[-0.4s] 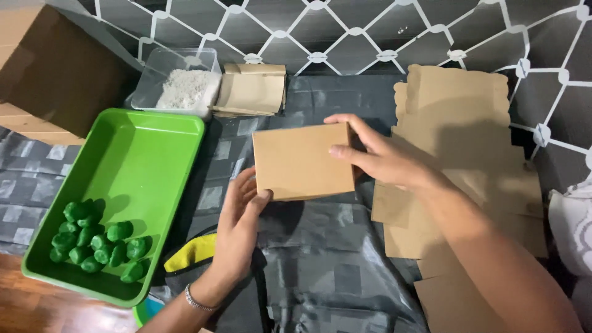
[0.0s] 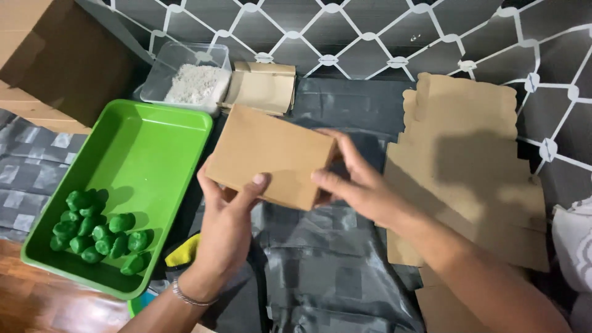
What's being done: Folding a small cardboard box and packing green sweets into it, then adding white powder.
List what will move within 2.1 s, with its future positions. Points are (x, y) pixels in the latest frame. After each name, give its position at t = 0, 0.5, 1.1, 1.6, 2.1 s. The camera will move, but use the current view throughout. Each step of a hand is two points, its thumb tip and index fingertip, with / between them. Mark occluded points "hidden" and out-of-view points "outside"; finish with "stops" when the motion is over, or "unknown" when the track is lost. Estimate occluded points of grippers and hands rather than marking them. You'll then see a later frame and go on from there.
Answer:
small folded brown cardboard box: (271, 156) (23, 127) (45, 145) stops
left hand: (260, 178)/(227, 153) (19, 181)/(35, 168) (23, 156)/(26, 162) (27, 183)/(26, 161) (24, 155)/(17, 158)
right hand: (314, 175)/(313, 137) (347, 147)/(363, 109) (346, 148)/(359, 110) (345, 152)/(357, 115) (347, 150)/(356, 116)

